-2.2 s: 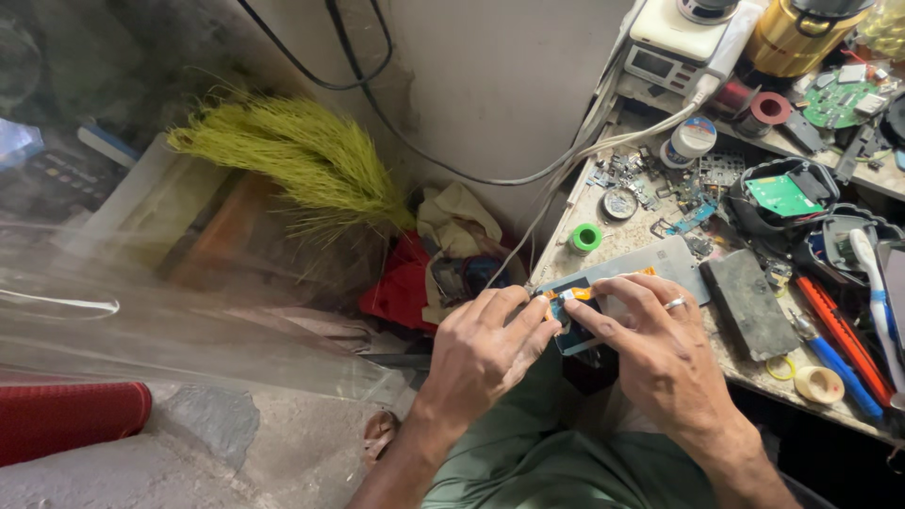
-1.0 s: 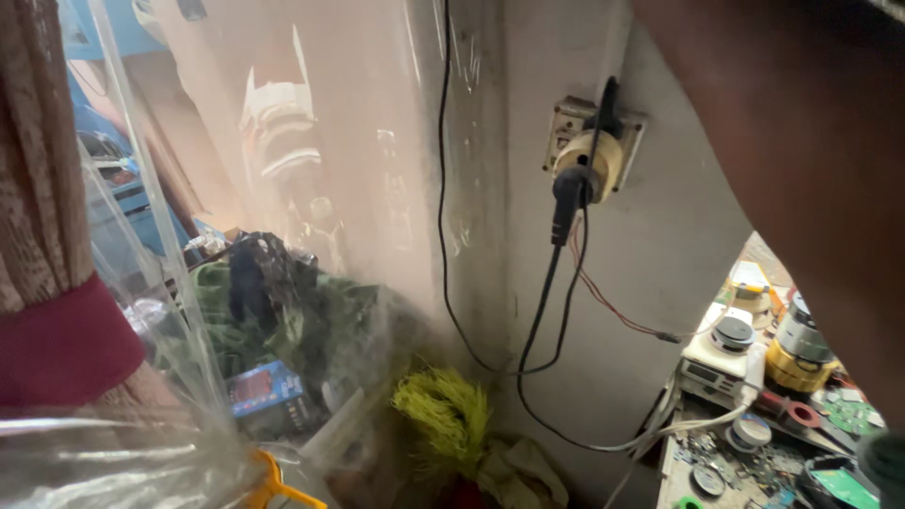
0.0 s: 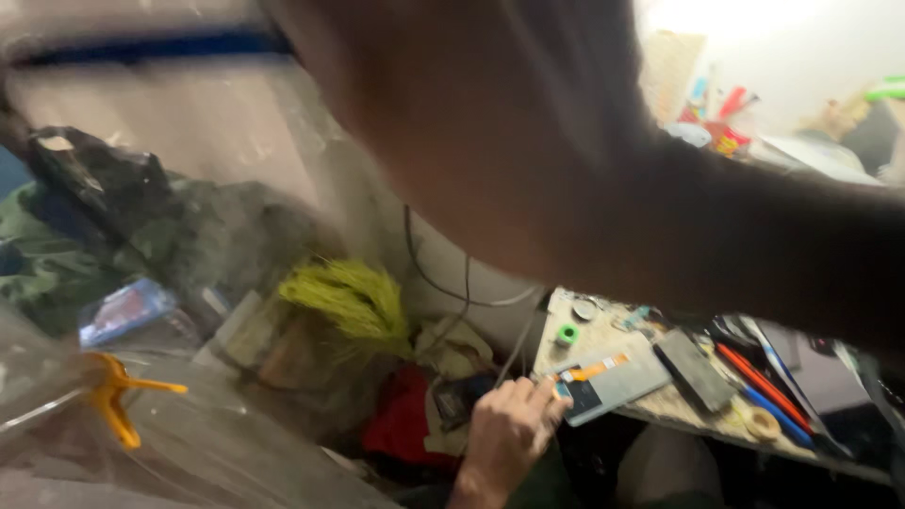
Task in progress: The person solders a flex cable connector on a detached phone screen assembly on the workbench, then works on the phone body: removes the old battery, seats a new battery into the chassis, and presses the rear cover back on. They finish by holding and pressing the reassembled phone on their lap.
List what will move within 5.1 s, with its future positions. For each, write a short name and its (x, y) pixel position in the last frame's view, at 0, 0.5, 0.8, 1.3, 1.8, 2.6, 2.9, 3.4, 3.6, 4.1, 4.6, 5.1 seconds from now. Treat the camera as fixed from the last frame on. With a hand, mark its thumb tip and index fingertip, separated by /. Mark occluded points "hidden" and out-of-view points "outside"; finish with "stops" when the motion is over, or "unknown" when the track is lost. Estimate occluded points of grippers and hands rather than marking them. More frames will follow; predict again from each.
blue-handled soldering iron: hidden (714, 443) (665, 463) (650, 457) stops

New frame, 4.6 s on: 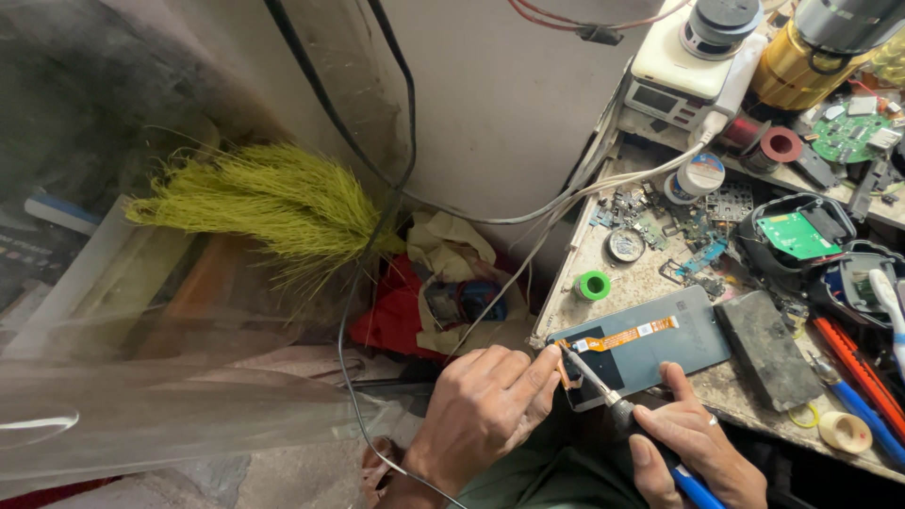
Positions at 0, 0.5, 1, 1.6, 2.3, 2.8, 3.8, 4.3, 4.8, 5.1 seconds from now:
blue-handled soldering iron: (656, 445) (654, 443) (655, 445) (656, 445) (659, 447) (657, 445) (655, 447) (659, 447) (718, 473) (699, 498)
left hand: (553, 383)/(555, 348) (551, 382)/(554, 344) (548, 381)/(554, 343) (544, 385)/(551, 345) (547, 384)/(552, 346) (544, 383)/(551, 345) (543, 383)/(550, 346) (544, 384)/(551, 344) (519, 377)/(508, 347) (514, 419)/(505, 395)
right hand: (642, 431)/(644, 411) (637, 429)/(639, 410) (640, 429)/(643, 411) (640, 430)/(642, 411) (644, 432)/(643, 415) (641, 431)/(642, 411) (638, 431)/(638, 412) (641, 431)/(643, 411) (696, 462)/(724, 437) (671, 470)/(695, 450)

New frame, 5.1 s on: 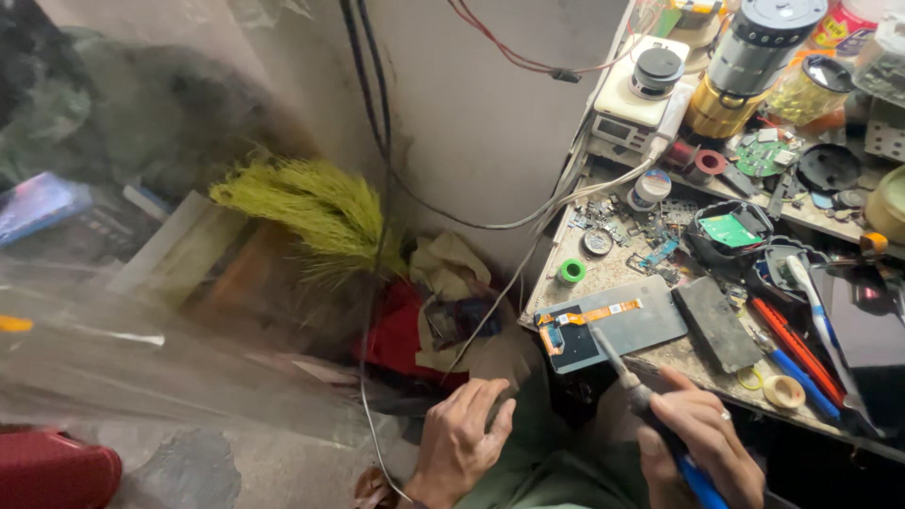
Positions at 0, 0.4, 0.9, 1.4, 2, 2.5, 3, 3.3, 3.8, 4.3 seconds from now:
blue-handled soldering iron: (667, 437) (642, 406) (636, 415) (633, 415) (633, 414) (632, 414) (631, 412) (637, 412) (654, 413) (503, 353)
left hand: (512, 400)/(503, 379) (515, 350)/(535, 321) (518, 350)/(538, 321) (519, 348)/(539, 319) (525, 347)/(538, 319) (525, 347)/(538, 320) (530, 350)/(539, 321) (525, 347)/(538, 320) (535, 353)/(541, 317) (506, 479)/(501, 464)
right hand: (644, 418)/(661, 397) (615, 385)/(621, 366) (608, 392)/(612, 375) (605, 393)/(612, 376) (604, 393)/(612, 374) (603, 390)/(610, 374) (602, 390)/(611, 372) (610, 388)/(617, 371) (624, 389)/(639, 371) (506, 372)/(490, 312)

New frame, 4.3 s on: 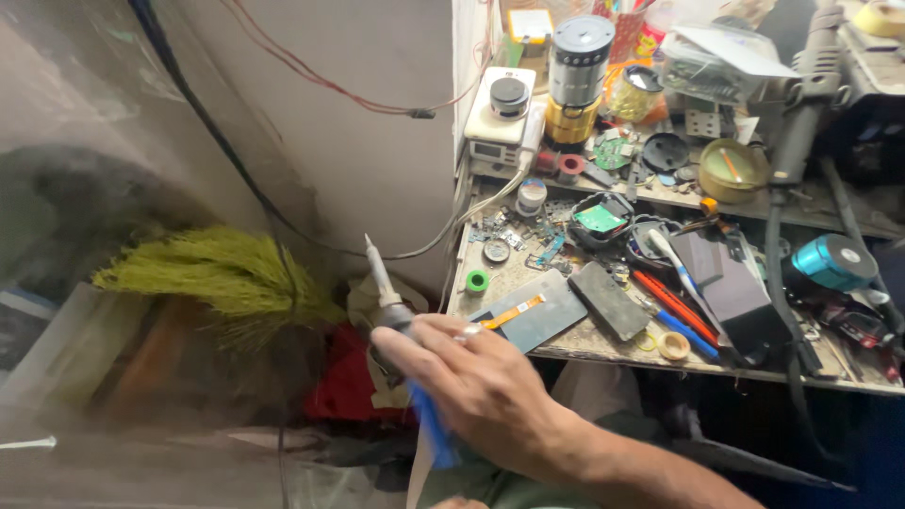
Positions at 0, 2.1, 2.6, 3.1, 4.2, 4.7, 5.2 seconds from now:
black glass phone display with orange flex cable: (738, 293) (738, 293) (738, 293) (726, 295) (437, 374) (440, 378) (418, 374)
white and silver backlight panel: (733, 52) (733, 52) (733, 52) (733, 52) (727, 38) (710, 45) (511, 409)
left hand: (477, 494)/(470, 480) outside unknown
right hand: (423, 382)/(390, 330) (743, 354)/(758, 340) (716, 354)/(794, 305) (730, 389)/(790, 346) (679, 72)/(788, 15) (655, 181)/(704, 81) (560, 475)/(552, 361)

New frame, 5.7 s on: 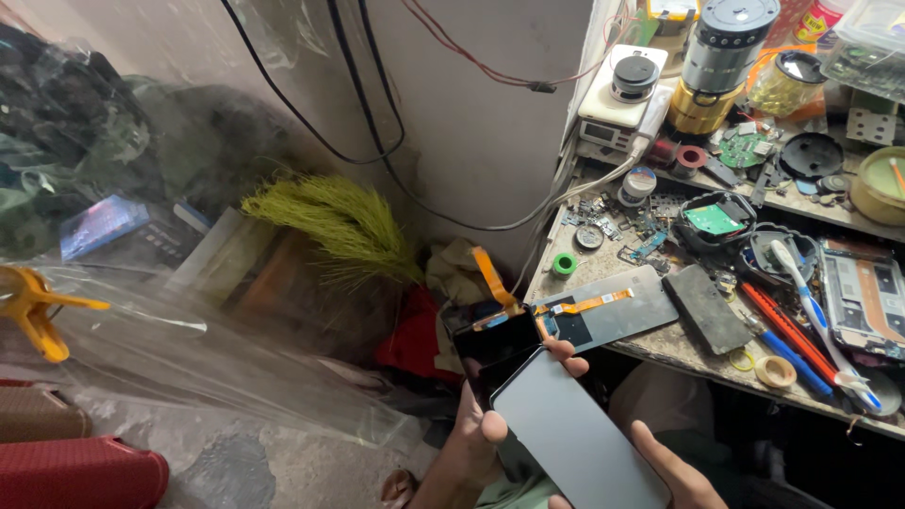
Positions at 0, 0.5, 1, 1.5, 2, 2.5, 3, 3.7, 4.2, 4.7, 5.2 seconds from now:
black glass phone display with orange flex cable: (506, 359) (498, 379) (531, 396) (525, 401) (515, 409) (494, 413) (499, 420) outside outside hidden hidden
white and silver backlight panel: (577, 437) (557, 395) (536, 396) (529, 404) (519, 412) (501, 414) (504, 422) outside outside hidden hidden
left hand: (488, 424)/(542, 332) (453, 373)/(527, 332) (468, 406)/(523, 322) (482, 431)/(526, 332) (470, 440)/(497, 324) (440, 467)/(445, 327) (441, 484)/(477, 351) (560, 487)/(572, 479) outside/(639, 483) (535, 468)/(530, 439) (518, 410)/(504, 381)
right hand: (646, 429)/(595, 432) (565, 455)/(576, 389) (536, 456)/(547, 391) (530, 465)/(541, 398) (528, 477)/(551, 392) (547, 496)/(628, 368) (594, 482)/(614, 372) outside outside outside (690, 482)/(684, 465)

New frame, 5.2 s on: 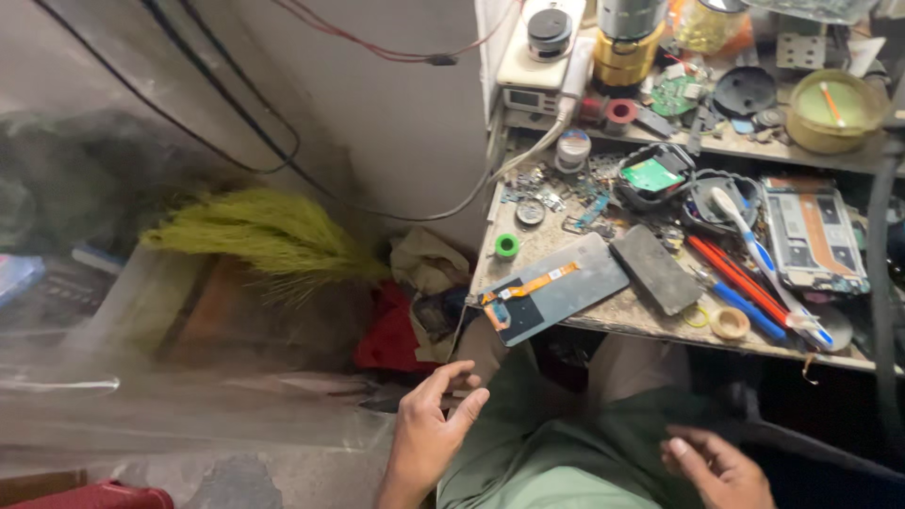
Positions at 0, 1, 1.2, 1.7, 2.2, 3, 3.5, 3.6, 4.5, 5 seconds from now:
phone screen assembly with gray back and orange flex cable: (554, 288) (554, 288) (554, 288) (554, 288) (554, 288) (554, 288) (554, 288) (554, 288) (544, 313) (577, 370)
small piece of white tape: (802, 324) (802, 324) (802, 324) (785, 322) (502, 287) (496, 289) (496, 283) (497, 284) (501, 329) (480, 355)
left hand: (484, 394)/(470, 367) (476, 362)/(420, 311) (448, 376)/(423, 339) (474, 363)/(471, 342) (504, 314)/(517, 324) (508, 312)/(518, 320) (506, 310)/(516, 316) (506, 308)/(516, 316) (505, 350)/(507, 340) (477, 366)/(494, 368)
right hand: (670, 432)/(663, 416) (860, 340)/(872, 323) (834, 351)/(847, 320) (771, 329)/(783, 320) (520, 300)/(513, 284) (516, 301)/(500, 286) (527, 309)/(498, 289) (532, 312)/(502, 292) (512, 338)/(511, 322) (711, 447)/(659, 303)

